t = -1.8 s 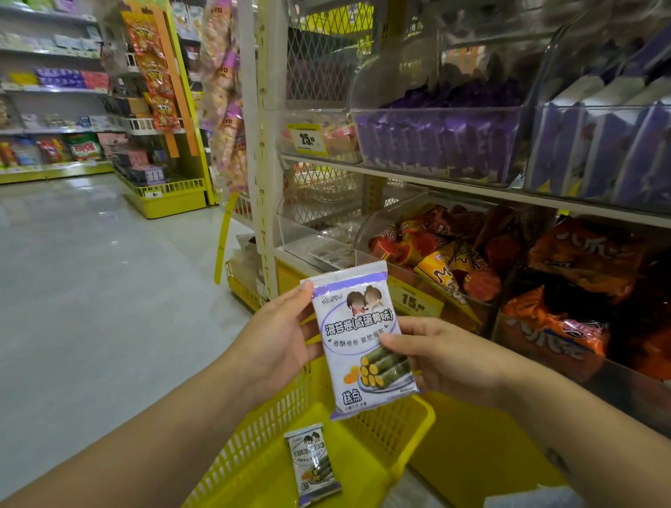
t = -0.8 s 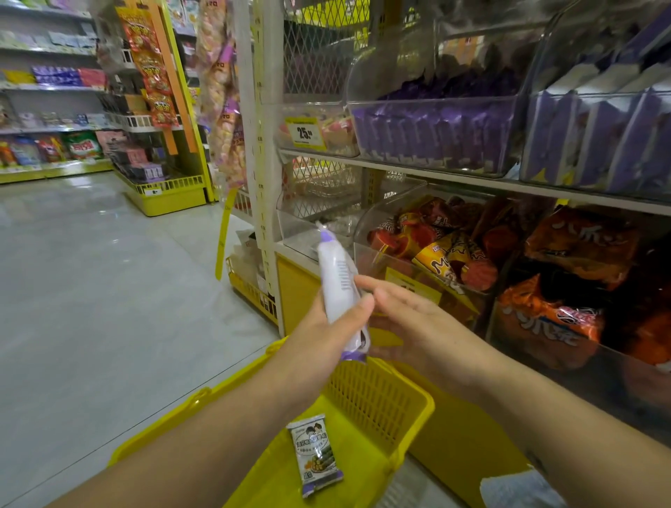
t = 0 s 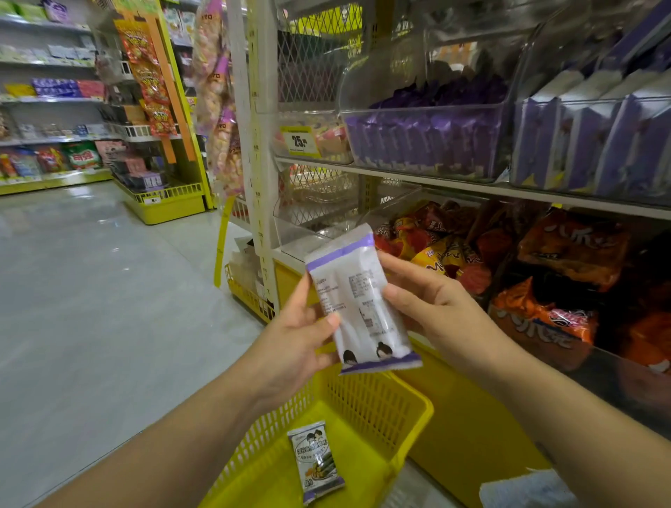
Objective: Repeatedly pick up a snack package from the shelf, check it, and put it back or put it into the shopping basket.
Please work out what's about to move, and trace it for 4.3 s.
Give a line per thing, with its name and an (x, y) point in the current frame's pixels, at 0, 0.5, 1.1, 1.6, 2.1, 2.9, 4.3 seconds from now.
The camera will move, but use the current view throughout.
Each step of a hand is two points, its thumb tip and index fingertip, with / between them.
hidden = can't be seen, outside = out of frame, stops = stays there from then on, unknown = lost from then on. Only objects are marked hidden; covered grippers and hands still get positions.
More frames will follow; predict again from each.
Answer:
white and purple seaweed roll packet: (362, 301) (346, 289) (350, 314) (360, 325) (349, 299) (339, 302) (568, 225)
left hand: (344, 319)/(337, 264) (331, 307)/(306, 255) (354, 326)/(337, 281) (360, 352)/(349, 274) (329, 299)/(338, 284) (342, 336)/(343, 288) (585, 222)/(542, 169)
right hand: (381, 290)/(365, 252) (388, 342)/(364, 284) (349, 376)/(346, 298) (368, 402)/(342, 322) (353, 338)/(362, 272) (348, 331)/(335, 299) (618, 227)/(607, 162)

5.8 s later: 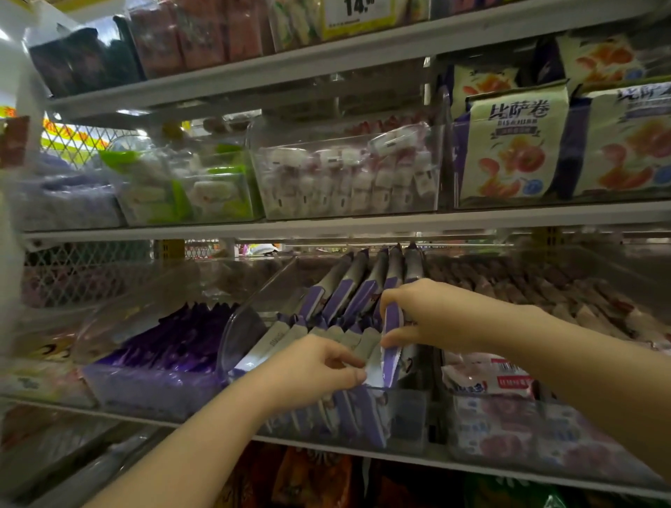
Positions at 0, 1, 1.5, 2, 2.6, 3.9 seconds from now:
white and purple seaweed roll packet: (392, 319) (400, 404) (403, 375) (403, 375) (403, 375) hidden
white and purple seaweed roll packet: (325, 287) (325, 287) (325, 287) (329, 281) (329, 268) outside
left hand: (367, 371)/(368, 362) (371, 353)/(367, 355) (415, 381)/(409, 373) (324, 300)/(315, 268) (312, 288)/(309, 271) outside
right hand: (373, 339)/(371, 306) (372, 370)/(360, 361) (408, 286)/(403, 268) (392, 294)/(384, 265) (389, 293)/(382, 264) outside

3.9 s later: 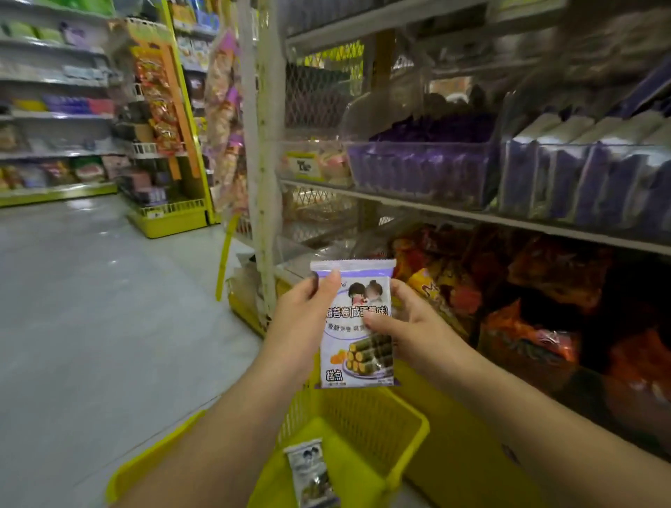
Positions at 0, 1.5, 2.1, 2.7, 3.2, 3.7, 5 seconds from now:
white and purple seaweed roll packet: (356, 324) (374, 324) (384, 312) (391, 330) (380, 322) (355, 312) (363, 308)
left hand: (338, 273)/(351, 282) (349, 303)/(363, 297) (367, 326)/(364, 286) (391, 334)/(389, 296) (366, 318)/(359, 277) (337, 309)/(331, 287) (361, 313)/(357, 287)
right hand: (361, 315)/(359, 288) (389, 325)/(372, 337) (387, 317)/(377, 310) (402, 296)/(390, 290) (397, 297)/(394, 265) (393, 334)/(379, 299) (384, 326)/(376, 292)

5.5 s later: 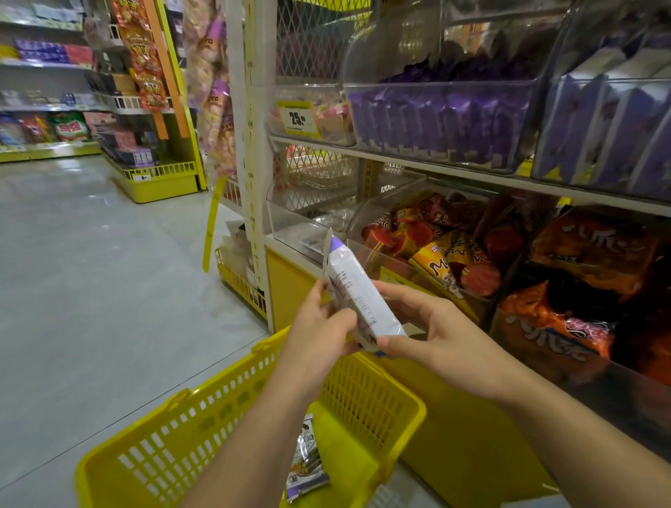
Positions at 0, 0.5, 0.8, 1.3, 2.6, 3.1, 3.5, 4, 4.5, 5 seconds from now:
white and purple seaweed roll packet: (362, 295) (360, 294) (368, 279) (655, 129) outside outside outside outside outside outside
left hand: (360, 320)/(346, 270) (328, 268)/(346, 270) (377, 270)/(378, 246) outside outside outside outside outside outside outside
right hand: (373, 339)/(357, 277) (373, 337)/(355, 281) (386, 334)/(380, 265) outside outside outside outside outside outside outside

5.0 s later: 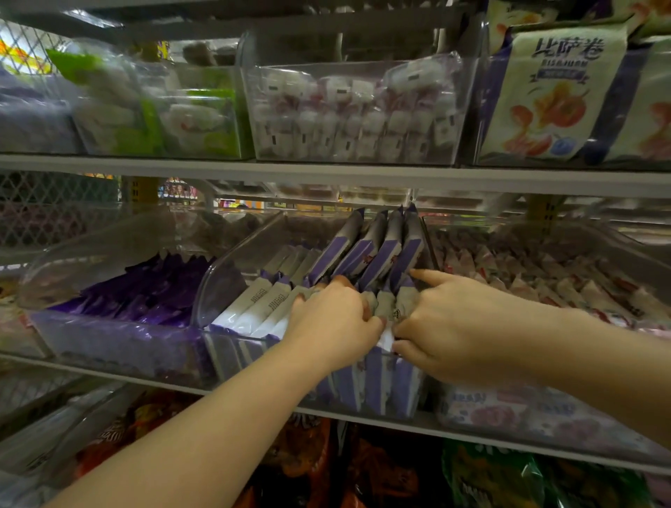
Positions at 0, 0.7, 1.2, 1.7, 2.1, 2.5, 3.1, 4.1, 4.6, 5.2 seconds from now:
white and purple seaweed roll packet: (406, 351) (395, 374) (395, 374) (395, 374) (395, 374) (395, 374) (395, 374) hidden hidden hidden
white and purple seaweed roll packet: hidden hidden hidden hidden hidden hidden (234, 231) outside outside outside
left hand: (383, 313)/(364, 331) (421, 341)/(425, 306) (313, 276)/(333, 271) (230, 286)/(252, 252) (229, 290)/(252, 260) (229, 288)/(249, 252) (176, 244)/(199, 249) outside outside outside
right hand: (386, 334)/(420, 345) (434, 275)/(425, 267) (356, 241)/(341, 231) (255, 274)/(270, 274) (263, 263)/(266, 266) (276, 229)/(276, 239) (281, 219)/(262, 215) outside outside outside

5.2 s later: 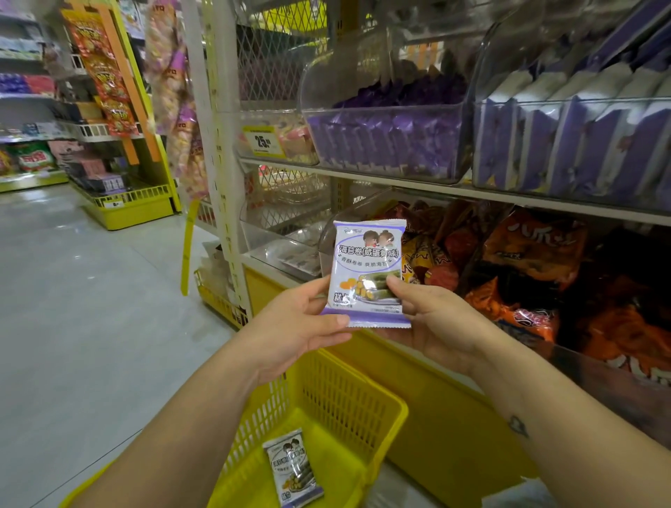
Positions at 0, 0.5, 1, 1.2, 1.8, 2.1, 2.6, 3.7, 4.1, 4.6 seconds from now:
white and purple seaweed roll packet: (368, 273) (335, 279) (363, 302) (373, 303) (360, 334) (369, 330) (385, 310) (372, 271) (510, 39) outside
left hand: (351, 322)/(353, 280) (359, 274)/(362, 256) (362, 316)/(364, 262) (351, 298)/(344, 243) (345, 298)/(347, 269) (347, 285)/(349, 282) (368, 328)/(355, 259) (346, 280)/(337, 226) (449, 78)/(461, 59) (519, 34)/(540, 24)
right hand: (382, 279)/(360, 287) (357, 290)/(344, 271) (387, 273)/(391, 232) (384, 275)/(393, 241) (364, 292)/(358, 276) (372, 281)/(357, 270) (387, 268)/(361, 268) (391, 259)/(393, 206) (535, 16)/outside outside

